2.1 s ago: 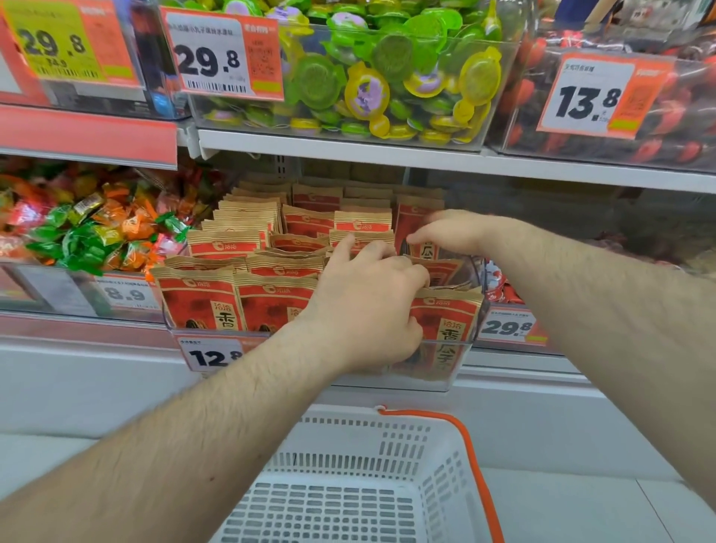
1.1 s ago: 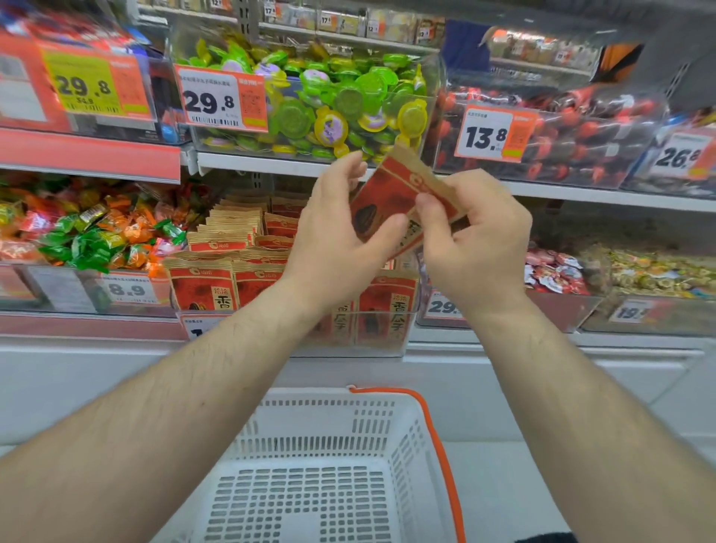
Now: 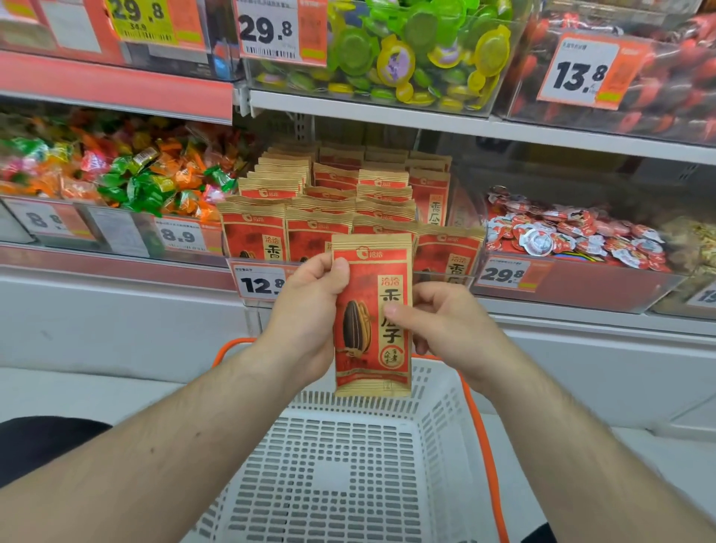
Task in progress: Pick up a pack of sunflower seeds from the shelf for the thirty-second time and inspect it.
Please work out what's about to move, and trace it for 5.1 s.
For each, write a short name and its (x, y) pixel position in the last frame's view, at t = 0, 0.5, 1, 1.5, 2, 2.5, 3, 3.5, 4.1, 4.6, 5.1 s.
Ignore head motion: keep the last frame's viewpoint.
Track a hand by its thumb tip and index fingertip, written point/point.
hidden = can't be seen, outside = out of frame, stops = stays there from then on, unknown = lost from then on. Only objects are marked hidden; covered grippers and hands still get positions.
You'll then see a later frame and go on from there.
red and tan sunflower seed pack: (373, 316) (377, 290) (368, 323) (381, 354) (366, 318) (367, 328) (378, 324) (376, 325) (373, 316) (376, 346) (376, 342)
left hand: (346, 256)/(365, 260) (358, 274)/(371, 268) (396, 313)/(381, 291) (386, 357)/(404, 335) (371, 315)/(382, 294) (368, 325)/(392, 311) (357, 277)/(389, 279) (347, 272)/(383, 271) (352, 270)/(378, 272) (403, 343)/(401, 306) (389, 333)/(395, 308)
right hand: (382, 304)/(381, 308) (386, 346)/(385, 320) (363, 363)/(382, 343) (397, 296)/(390, 325) (380, 380)/(403, 393) (371, 348)/(394, 353) (400, 293)/(410, 305) (407, 294)/(403, 310) (382, 356)/(383, 333) (396, 299)/(394, 324) (391, 309)/(408, 343)

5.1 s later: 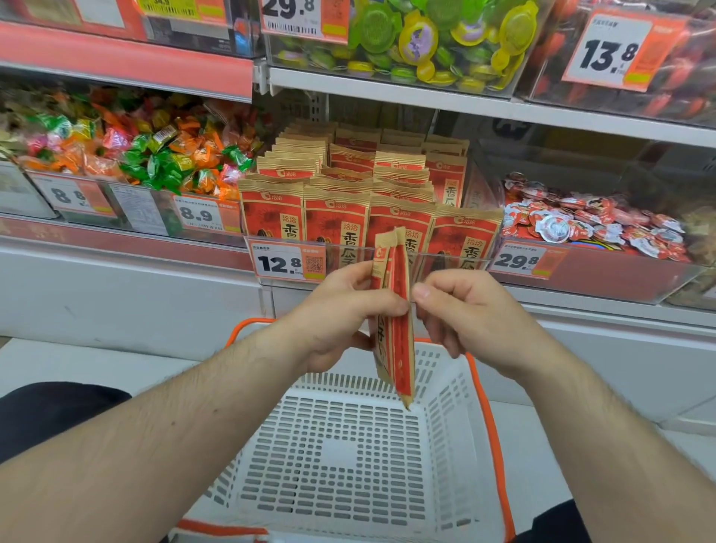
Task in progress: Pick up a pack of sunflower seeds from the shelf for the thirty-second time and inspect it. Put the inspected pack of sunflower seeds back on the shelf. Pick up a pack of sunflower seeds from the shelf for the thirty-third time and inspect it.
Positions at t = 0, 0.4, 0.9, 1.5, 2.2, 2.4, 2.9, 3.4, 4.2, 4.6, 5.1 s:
red and tan sunflower seed pack: (394, 317) (390, 298) (411, 286) (540, 114) (457, 184) (449, 194) (445, 185) stops
red and tan sunflower seed pack: hidden hidden hidden hidden hidden hidden hidden (459, 202) (505, 149) (395, 288) (388, 300)
left hand: (406, 310)/(411, 287) (399, 293)/(397, 277) (398, 262)/(419, 256) (466, 164)/(445, 124) (456, 244)/(462, 212) (451, 242)/(461, 213) (451, 234)/(461, 205) (449, 225)/(454, 203) (470, 149)/(452, 87) (395, 242)/(400, 233) (374, 246)/(383, 241)
right hand: (407, 287)/(423, 320) (405, 343)/(427, 355) (403, 301)/(417, 275) (534, 150)/(551, 130) (467, 186)/(466, 178) (462, 174)/(465, 172) (468, 163)/(471, 173) (465, 195)/(467, 203) (541, 130)/(558, 126) (449, 221)/(430, 244) (404, 290)/(402, 296)

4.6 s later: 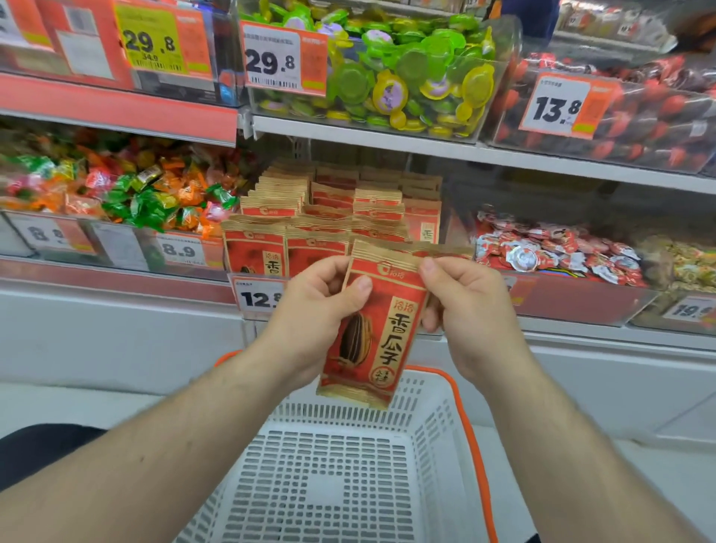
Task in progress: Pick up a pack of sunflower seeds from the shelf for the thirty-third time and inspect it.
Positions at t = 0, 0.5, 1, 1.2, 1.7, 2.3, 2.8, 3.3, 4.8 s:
red and tan sunflower seed pack: (374, 325) (368, 336) (361, 351) (366, 366) (375, 385) (357, 354) (369, 355) (371, 357) (376, 339)
left hand: (372, 281)/(378, 272) (354, 283)/(362, 279) (381, 315)/(370, 307) (382, 336)/(384, 326) (375, 361)/(394, 343) (355, 327)/(382, 311) (345, 287)/(378, 296) (356, 289)/(384, 303) (369, 306)/(396, 310)
right hand: (423, 260)/(405, 282) (383, 326)/(382, 331) (352, 390)/(374, 370) (377, 325)/(383, 337) (388, 324)/(385, 351) (371, 336)/(379, 330) (397, 305)/(397, 335) (402, 303)/(402, 334) (378, 320)/(389, 316)

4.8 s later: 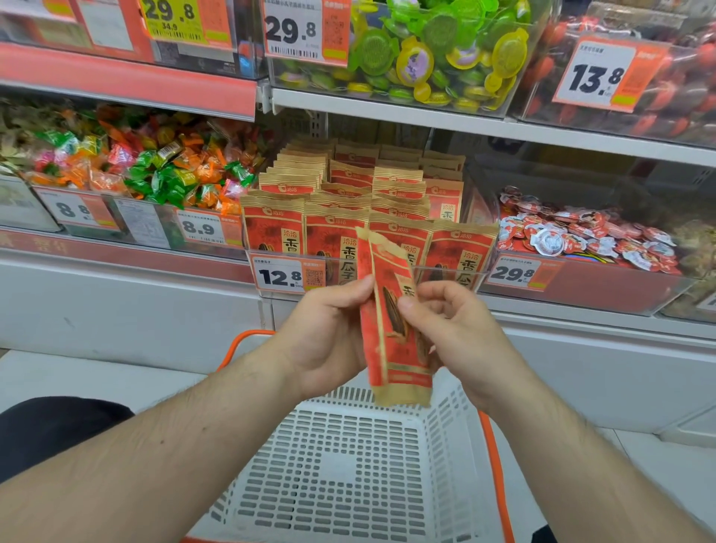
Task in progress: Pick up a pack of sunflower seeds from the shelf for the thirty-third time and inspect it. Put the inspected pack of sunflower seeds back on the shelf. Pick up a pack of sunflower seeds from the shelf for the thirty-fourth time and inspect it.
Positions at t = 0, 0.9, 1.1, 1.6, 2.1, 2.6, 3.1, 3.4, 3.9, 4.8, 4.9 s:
red and tan sunflower seed pack: (395, 317) (558, 127) (521, 138) (455, 194) (445, 211) (445, 202) stops
red and tan sunflower seed pack: hidden hidden hidden hidden hidden (468, 199) (522, 135) (619, 82) (382, 343) (380, 358) (380, 371)
left hand: (389, 283)/(416, 288) (414, 173)/(418, 165) (455, 237)/(456, 200) (454, 242)/(452, 222) (447, 238)/(449, 223) (428, 252)/(438, 234) (447, 231)/(450, 189) (471, 138)/(453, 98) (372, 275)/(374, 264) (336, 332)/(360, 334) (338, 340)/(363, 341)
right hand: (397, 298)/(408, 295) (581, 135)/(590, 123) (541, 139)/(553, 135) (467, 188)/(472, 187) (453, 202)/(481, 168) (451, 205)/(455, 218) (520, 109)/(521, 129) (563, 53)/(562, 82) (427, 255)/(432, 289) (414, 304)/(413, 327) (411, 308)/(410, 332)

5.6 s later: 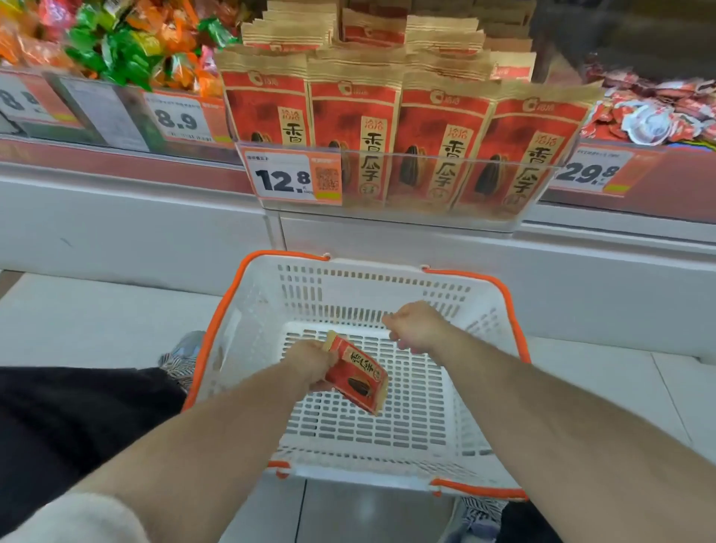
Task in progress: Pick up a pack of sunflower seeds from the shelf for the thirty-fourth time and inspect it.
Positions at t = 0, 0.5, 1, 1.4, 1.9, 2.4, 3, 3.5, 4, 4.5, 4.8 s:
red and tan sunflower seed pack: (356, 373) (346, 401) (343, 415) stops
red and tan sunflower seed pack: (524, 148) (524, 148) (524, 148) (524, 148) (531, 146) outside (509, 216) (427, 287) (425, 269) (426, 207) (408, 229)
left hand: (335, 355)/(334, 358) (329, 393)/(319, 396) (398, 246)/(405, 236) (486, 147)/(506, 61) (514, 144)/(536, 50) (522, 151)/(539, 44) (496, 114)/(506, 114) (398, 176)/(433, 194) (390, 169)/(420, 181) (406, 190)/(421, 186) (439, 218)/(418, 201)
right hand: (383, 316)/(393, 335) (381, 351)/(388, 365) (426, 236)/(423, 259) (595, 109)/(593, 76) (587, 85)/(562, 86) outside (596, 115)/(589, 111) (493, 181)/(471, 217) (456, 215)/(449, 252) (454, 304)/(444, 254) (426, 329)/(428, 271)

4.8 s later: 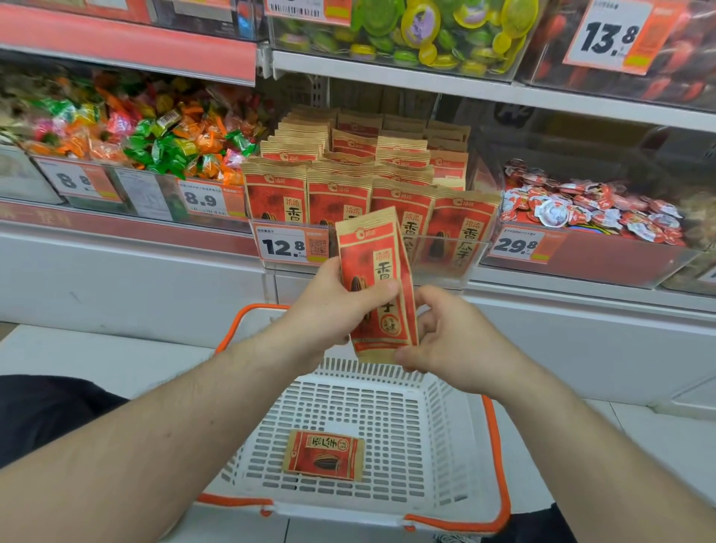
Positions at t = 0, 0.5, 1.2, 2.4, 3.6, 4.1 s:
red and tan sunflower seed pack: (377, 286) (388, 326) (380, 306) (385, 320) (384, 332) (397, 342)
left hand: (397, 278)/(383, 265) (400, 332)/(408, 294) (386, 305)/(391, 292) (358, 326)/(411, 298) (407, 330)/(404, 305) (400, 346)/(413, 303)
right hand: (390, 360)/(391, 316) (413, 279)/(405, 300) (386, 349)/(414, 368) (419, 279)/(403, 300) (402, 301)/(399, 309) (408, 297)/(403, 320)

